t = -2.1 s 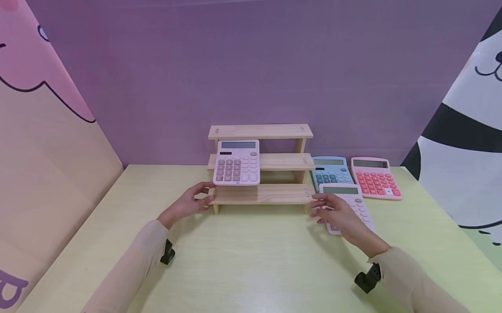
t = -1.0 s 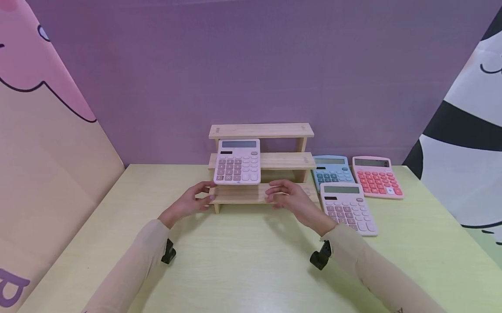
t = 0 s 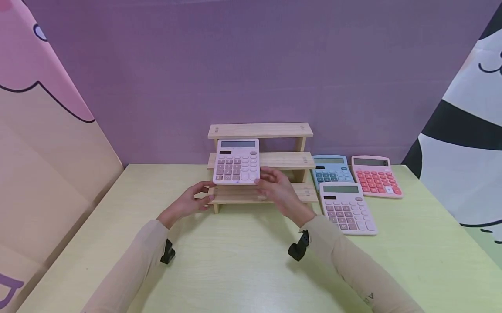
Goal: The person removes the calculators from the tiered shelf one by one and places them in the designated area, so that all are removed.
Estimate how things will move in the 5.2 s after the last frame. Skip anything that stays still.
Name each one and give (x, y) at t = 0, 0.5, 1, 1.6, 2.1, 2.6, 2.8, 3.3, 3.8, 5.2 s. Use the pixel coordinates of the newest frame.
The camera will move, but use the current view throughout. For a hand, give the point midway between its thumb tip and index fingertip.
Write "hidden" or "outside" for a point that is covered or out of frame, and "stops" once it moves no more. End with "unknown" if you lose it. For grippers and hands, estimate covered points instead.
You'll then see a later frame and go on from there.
pale pink calculator: (237, 162) (237, 162) (237, 162) (236, 163) (235, 163) (237, 164) (238, 164) (244, 167) (258, 169) (299, 173)
right hand: (267, 174) (266, 174) (266, 173) (266, 174) (266, 176) (268, 177) (270, 177) (276, 180) (289, 182) (329, 186)

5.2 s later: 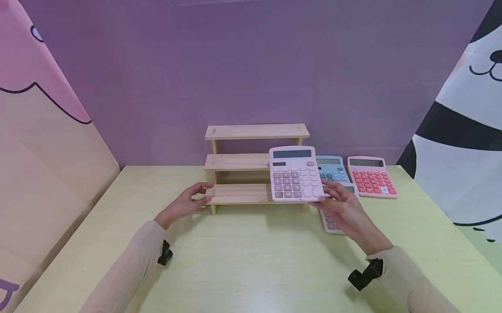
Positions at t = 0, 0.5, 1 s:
pale pink calculator: (296, 174) (313, 174) hidden
right hand: (325, 186) (345, 187) unknown

